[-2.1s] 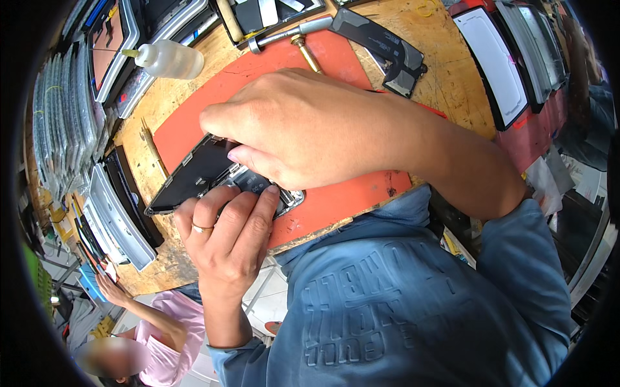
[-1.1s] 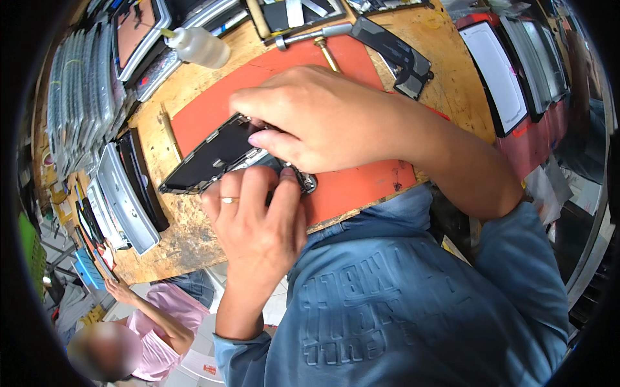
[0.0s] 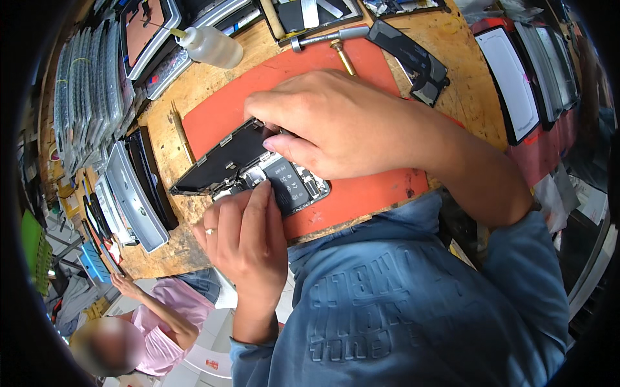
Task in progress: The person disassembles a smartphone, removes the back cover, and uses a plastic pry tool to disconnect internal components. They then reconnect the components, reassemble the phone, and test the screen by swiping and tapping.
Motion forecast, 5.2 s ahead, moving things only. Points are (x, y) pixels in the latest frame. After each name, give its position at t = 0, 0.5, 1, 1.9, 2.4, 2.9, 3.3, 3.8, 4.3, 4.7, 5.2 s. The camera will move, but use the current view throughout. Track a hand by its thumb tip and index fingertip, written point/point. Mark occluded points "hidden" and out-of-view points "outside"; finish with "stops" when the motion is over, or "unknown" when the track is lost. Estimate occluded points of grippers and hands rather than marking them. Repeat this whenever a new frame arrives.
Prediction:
black smartphone: (257, 176) (257, 174) (257, 177) (257, 175) (258, 177) (260, 189) (272, 179) (288, 183) (290, 178) (291, 179) (291, 184)
left hand: (267, 200)/(263, 185) (271, 207)/(269, 187) (271, 209)/(266, 188) (266, 210)/(271, 176) (274, 218)/(269, 186) (173, 235)/(140, 226) (260, 224)/(241, 185) (291, 216)/(252, 161) (295, 204)/(246, 153) (294, 205)/(249, 157) (292, 217)/(254, 169)
right hand: (280, 142)/(283, 125) (280, 141)/(279, 124) (281, 144)/(280, 125) (284, 140)/(273, 122) (286, 141)/(273, 127) (280, 157)/(269, 145) (270, 94)/(270, 92) (78, 199)/(83, 181) unknown

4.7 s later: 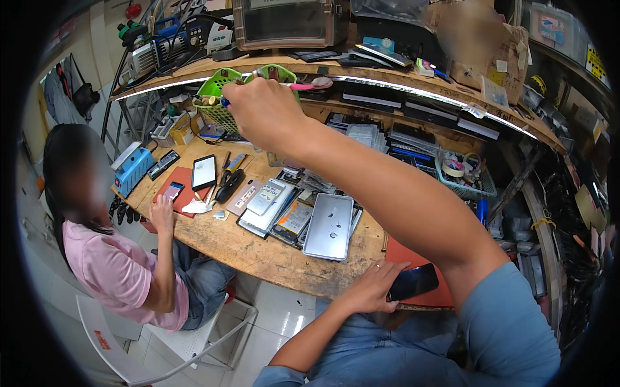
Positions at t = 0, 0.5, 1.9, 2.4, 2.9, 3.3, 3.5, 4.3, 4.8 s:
blue and silver marker pen: (226, 101) (466, 262) (495, 269) (463, 293) (455, 301) (442, 302) stops
left hand: (394, 302)/(407, 262) (391, 306)/(404, 268) (376, 310)/(391, 275) (379, 310)/(394, 268) (381, 309)/(382, 263) (392, 300)/(380, 265) stops
right hand: (232, 106)/(237, 99) (504, 217)/(487, 215) (489, 265)/(486, 260) (444, 294)/(444, 292) (433, 300)/(439, 293) (423, 299)/(428, 292) stops

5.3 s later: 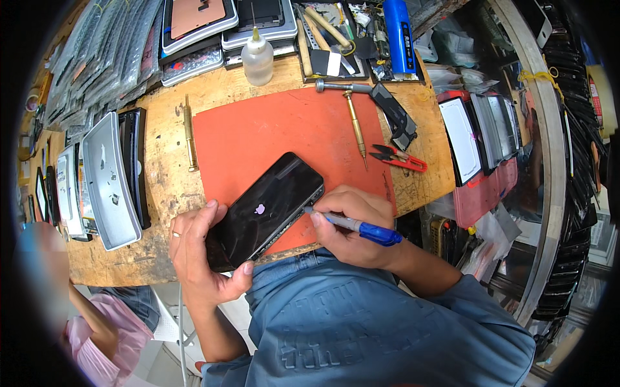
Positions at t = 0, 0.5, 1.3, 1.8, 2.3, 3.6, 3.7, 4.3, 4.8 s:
black smartphone: (266, 210) (270, 197) (270, 197) (270, 197) (270, 197) (270, 197) (270, 197) (261, 220) (251, 216)
blue and silver marker pen: (353, 224) (403, 218) (326, 218) (311, 226) hidden hidden hidden hidden hidden
blue marker cap: hidden hidden (207, 239) (239, 232) hidden hidden hidden hidden hidden
left hand: (255, 259)/(212, 203) (265, 347)/(286, 259) (214, 239)/(194, 198) (222, 237)/(223, 218) unknown
right hand: (316, 218)/(319, 211) (367, 215)/(374, 211) (267, 249)/(271, 230) (256, 244)/(255, 231) (188, 253)/(167, 199) (317, 133)/(312, 127) (355, 152)/(352, 146) (354, 182)/(353, 174) (317, 203)/(308, 194)

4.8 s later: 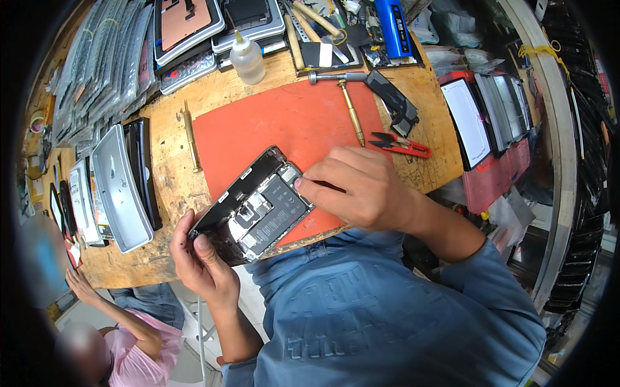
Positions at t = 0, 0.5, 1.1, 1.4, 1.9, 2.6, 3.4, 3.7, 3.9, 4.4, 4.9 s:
black smartphone: (257, 211) (261, 210) (289, 201) (282, 220) (276, 204) (269, 202) (275, 207) (269, 204) (269, 196) (252, 198) (253, 198)
silver metal tray: (121, 189) (121, 189) (128, 195) (170, 169) (232, 136) stops
brass precision screwdriver: (354, 117) (354, 117) (354, 117) (354, 117) (345, 108) (333, 95) (278, 97) (275, 98) (291, 102) (290, 199) (291, 205)
left hand: (196, 236)/(185, 212) (211, 234)/(194, 216) (266, 240)/(263, 228) (264, 244)/(263, 233) (245, 243)/(244, 229) (253, 234)/(231, 216) (255, 238)/(251, 230) (257, 229)/(252, 224) (255, 222)/(250, 216) (264, 218)/(255, 215) (263, 219)/(255, 217)
right hand: (319, 195)/(309, 187) (324, 167)/(312, 157) (159, 180)/(159, 175) (222, 200)/(221, 188) (317, 105)/(326, 103) (343, 98)/(342, 85) (269, 106)/(270, 83) (269, 105)/(268, 84) (285, 109)/(285, 82) (288, 209)/(279, 191) (288, 213)/(278, 201)

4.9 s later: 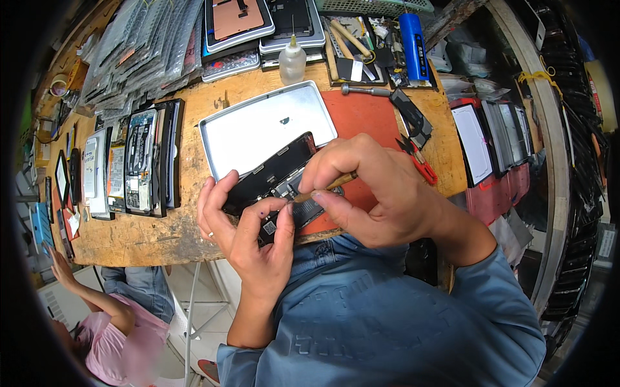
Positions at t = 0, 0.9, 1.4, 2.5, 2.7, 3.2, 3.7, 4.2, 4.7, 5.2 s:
black smartphone: (277, 191) (275, 191) (293, 184) (290, 176) (290, 176) (284, 175) (294, 179) stops
brass precision screwdriver: (325, 188) (325, 190) (347, 173) hidden hidden hidden (345, 174) stops
left hand: (285, 209)/(279, 206) (285, 212)/(276, 207) (300, 204)/(295, 194) (315, 195)/(313, 182) (315, 197)/(314, 184) (319, 197)/(313, 190) stops
right hand: (320, 198)/(319, 179) (318, 203)/(314, 185) (349, 175)/(352, 164) (345, 179)/(346, 167) (342, 186)/(341, 171) (343, 192)/(328, 170) (350, 180)/(343, 160) (354, 176)/(344, 155) (352, 174)/(339, 153) (351, 176)/(338, 155)

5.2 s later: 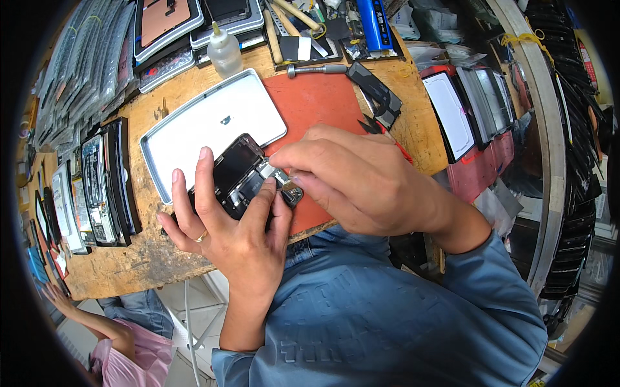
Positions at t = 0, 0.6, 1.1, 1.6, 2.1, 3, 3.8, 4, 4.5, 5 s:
black smartphone: (247, 182) (247, 182) (242, 179) (237, 183) (239, 185) (255, 202) (244, 200) stops
brass precision screwdriver: (289, 183) (293, 179) hidden hidden hidden (267, 102) (280, 192) (282, 194) (280, 195) hidden
left hand: (280, 197)/(272, 188) (279, 199)/(272, 188) (277, 197)/(272, 192) (282, 196)/(274, 193) (277, 202)/(268, 194) (243, 225)/(237, 217) (247, 217)/(237, 214) (247, 217)/(237, 215) (250, 218)/(234, 215) (240, 231)/(215, 210)
right hand: (303, 176)/(281, 157) (306, 175)/(286, 155) (303, 199)/(277, 171) (299, 202)/(295, 182) (299, 212)/(266, 179) (268, 100)/(251, 70) (282, 196)/(254, 168) (283, 197)/(256, 169) (280, 199)/(253, 175) (284, 181)/(261, 163)

